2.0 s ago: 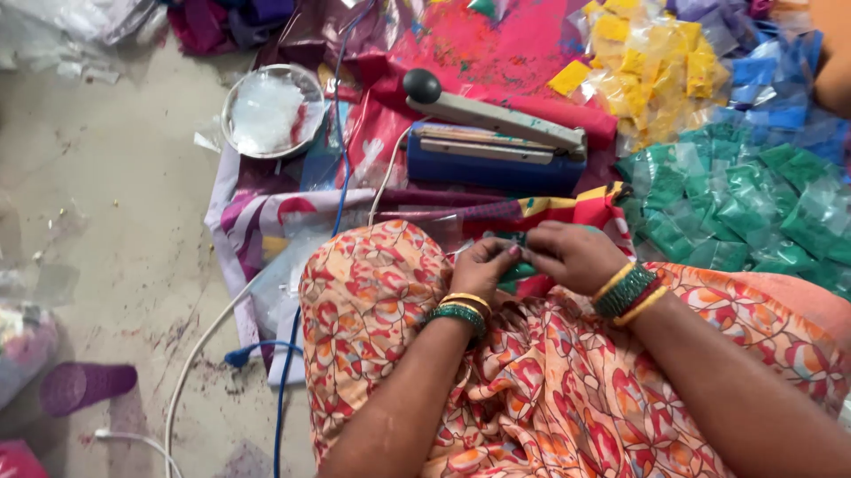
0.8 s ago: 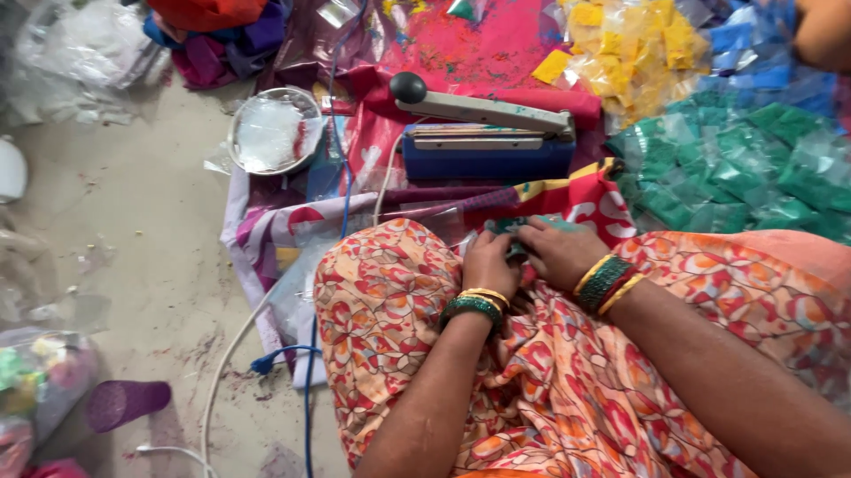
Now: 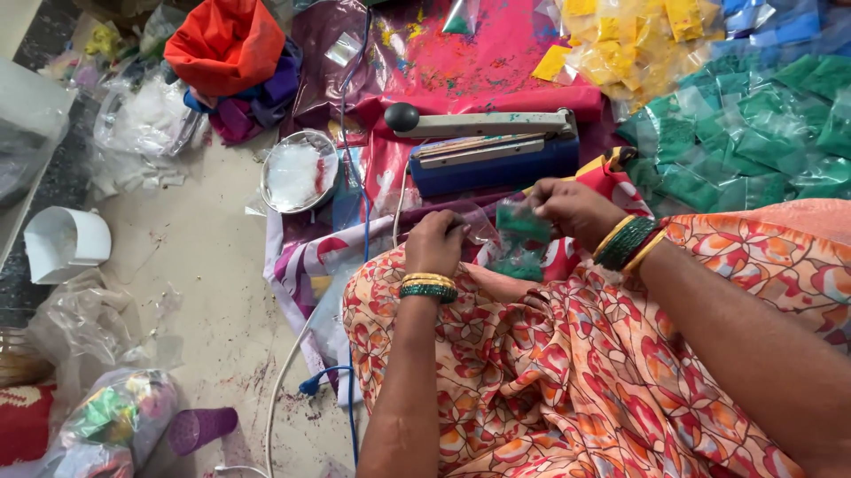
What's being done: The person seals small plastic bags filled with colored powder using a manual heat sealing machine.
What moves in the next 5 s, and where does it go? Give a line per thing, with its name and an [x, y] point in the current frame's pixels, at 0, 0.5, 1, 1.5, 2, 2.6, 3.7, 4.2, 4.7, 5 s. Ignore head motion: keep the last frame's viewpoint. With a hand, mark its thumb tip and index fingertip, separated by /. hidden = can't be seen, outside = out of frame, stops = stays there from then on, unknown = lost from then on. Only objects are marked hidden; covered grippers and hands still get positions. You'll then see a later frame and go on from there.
small green powder packet: [523, 223] [502, 217] [497, 239] [495, 252] [494, 244] [497, 246] [500, 256] [498, 249] [499, 246] [507, 251]
left hand: [465, 226]/[459, 221] [491, 251]/[484, 247] [491, 254]/[488, 248] [484, 247]/[484, 239] [477, 233]/[457, 210] [481, 236]/[477, 224] [493, 237]/[490, 228] [494, 239]/[496, 220] [513, 258]/[507, 233] [520, 266]/[514, 235]
right hand: [541, 211]/[541, 209] [508, 222]/[510, 199] [506, 246]/[504, 234] [504, 247]/[492, 232] [509, 233]/[503, 229] [523, 233]/[513, 225] [506, 240]/[507, 237] [511, 231]/[508, 225] [519, 238]/[517, 232] [520, 243]/[522, 237]

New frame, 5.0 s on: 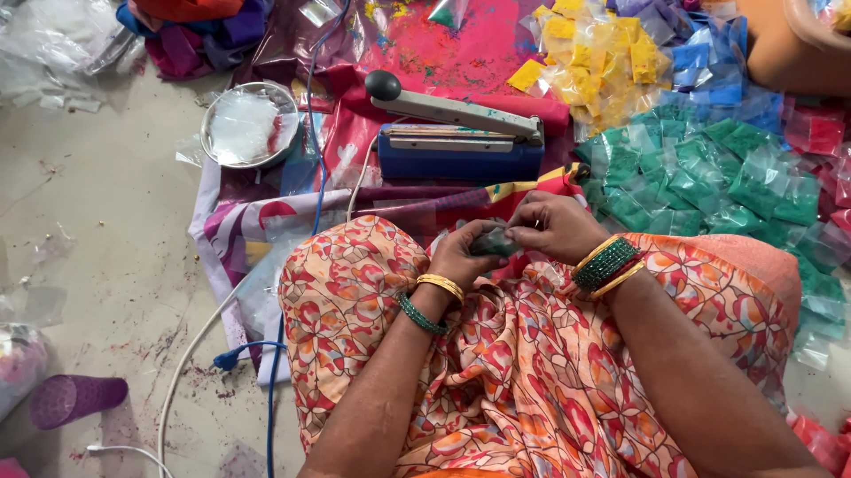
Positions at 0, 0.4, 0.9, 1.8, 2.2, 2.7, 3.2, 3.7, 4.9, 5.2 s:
small green powder packet: [495, 242] [489, 242] [496, 242] [484, 222] [493, 236] [489, 226] [498, 227] [517, 229] hidden hidden
left hand: [503, 259]/[503, 229] [505, 262]/[501, 231] [512, 263]/[510, 239] [481, 225]/[490, 213] [501, 244]/[501, 217] [484, 226]/[490, 218] [471, 218]/[480, 215] [462, 251]/[464, 239] [374, 190]/[364, 178] [301, 183]/[274, 162]
right hand: [512, 236]/[513, 230] [509, 238]/[508, 232] [515, 228]/[511, 222] [507, 238]/[522, 165] [549, 216]/[576, 146] [522, 230]/[522, 196] [520, 221]/[520, 219] [535, 226]/[535, 222] [499, 273]/[497, 259] [500, 273]/[495, 258]

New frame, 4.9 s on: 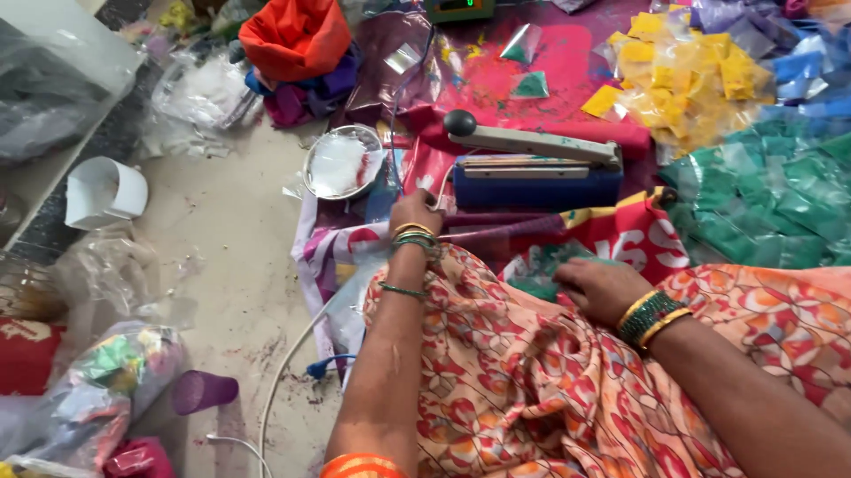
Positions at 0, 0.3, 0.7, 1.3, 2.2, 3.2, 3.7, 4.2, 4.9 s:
small clear plastic bag: hidden hidden hidden [342, 156] [561, 252] [567, 258] [563, 270] [556, 272] [569, 264]
left hand: [440, 214]/[431, 203] [375, 209]/[352, 191] [363, 187]/[330, 175] [346, 171]/[339, 175] [545, 223]/[547, 226] [555, 243]/[548, 253] [558, 252]/[552, 258] [559, 273]/[553, 265] [590, 292]/[579, 228]
right hand: [563, 293]/[561, 279] [564, 294]/[559, 279] [572, 291]/[561, 275] [569, 285]/[561, 273] [580, 252]/[574, 239] [586, 242]/[582, 241] [574, 266]/[567, 253] [567, 308]/[574, 294] [585, 282]/[577, 270]

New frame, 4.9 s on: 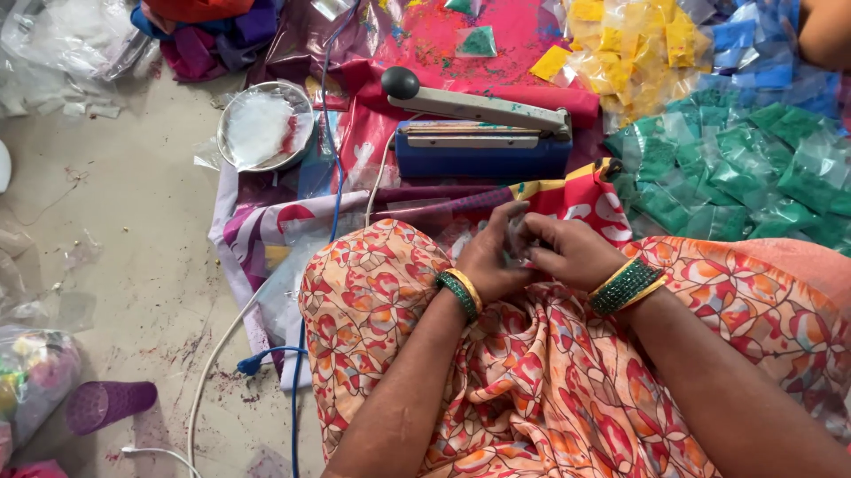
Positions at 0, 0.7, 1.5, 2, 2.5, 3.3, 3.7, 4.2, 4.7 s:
small clear plastic bag: [515, 239] [455, 208] [456, 217] [503, 238] [504, 244] [485, 220] [492, 214] [502, 230] [509, 231]
small green powder packet: hidden hidden [519, 218] [533, 212] [529, 233] [537, 215] [522, 221] [516, 236] [517, 233]
left hand: [535, 268]/[525, 202] [475, 217]/[466, 192] [482, 226]/[470, 199] [524, 269]/[534, 225] [524, 278]/[540, 228] [504, 226]/[498, 199] [518, 221]/[511, 205] [505, 228]/[508, 216] [509, 233]/[512, 223]
right hand: [530, 258]/[522, 246] [506, 247]/[503, 236] [540, 209]/[542, 192] [557, 201]/[550, 192] [550, 221]/[539, 213] [554, 195]/[554, 182] [534, 213]/[528, 210] [517, 230]/[518, 218] [523, 223]/[528, 222]

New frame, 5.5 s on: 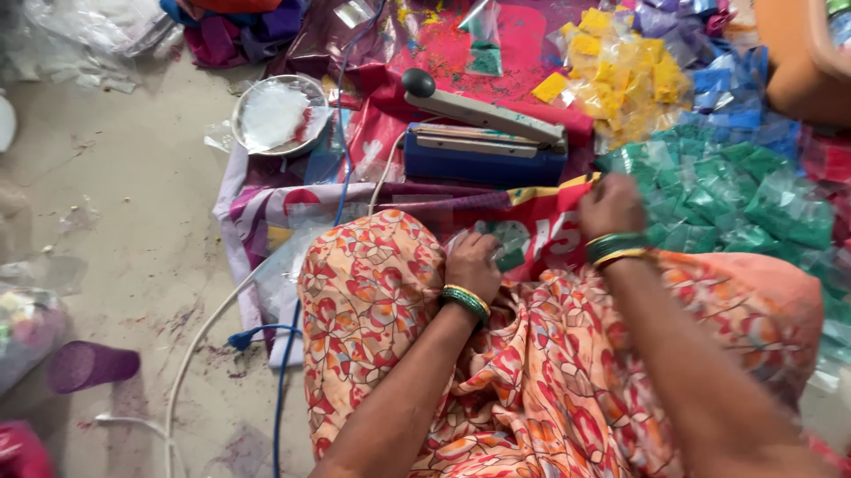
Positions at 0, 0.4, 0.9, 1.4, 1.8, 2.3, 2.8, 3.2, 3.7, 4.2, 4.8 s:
left hand: [494, 251]/[498, 244] [493, 244]/[493, 236] [503, 246]/[503, 232] [500, 246]/[503, 245] [500, 247]/[506, 245] [499, 234]/[494, 227] [496, 225]/[498, 230] [505, 241]/[502, 240] [499, 236]/[497, 235] [503, 239]/[501, 234] [495, 234]/[493, 233]
right hand: [590, 191]/[597, 193] [530, 227]/[521, 205] [512, 245]/[513, 233] [513, 237]/[517, 229] [532, 234]/[534, 230] [533, 223]/[533, 206] [520, 229]/[518, 226] [522, 229]/[515, 224] [522, 223]/[519, 195] [518, 238]/[513, 234] [521, 240]/[520, 239]

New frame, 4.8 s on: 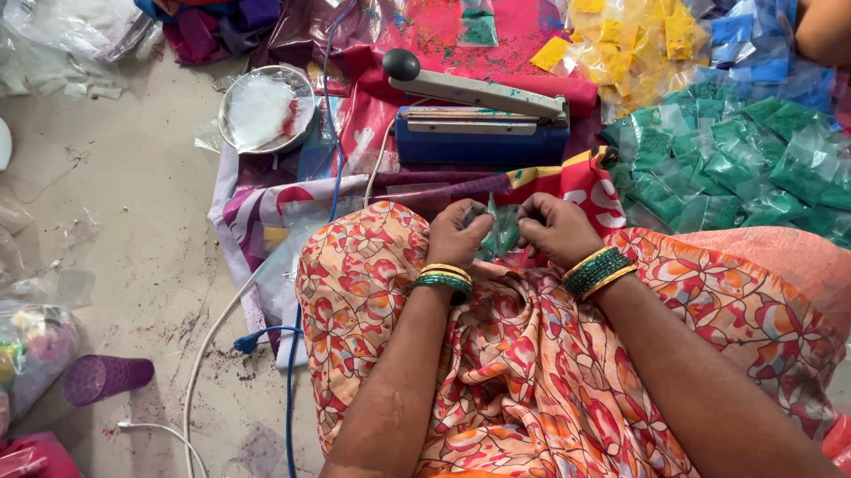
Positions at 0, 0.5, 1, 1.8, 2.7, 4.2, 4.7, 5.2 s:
small clear plastic bag: [471, 216] [481, 221] [479, 221] [487, 226] [476, 218] [474, 218] [484, 226] [485, 224]
left hand: [492, 219]/[491, 217] [500, 229]/[499, 222] [502, 227]/[501, 217] [504, 230]/[499, 221] [497, 220]/[497, 213] [497, 221]/[497, 215] [497, 232]/[494, 223] [497, 236]/[493, 225]
right hand: [520, 223]/[518, 222] [511, 229]/[503, 216] [521, 212]/[510, 202] [518, 223]/[521, 214] [512, 222]/[504, 212] [513, 219]/[506, 213] [510, 230]/[507, 229] [511, 231]/[511, 220]

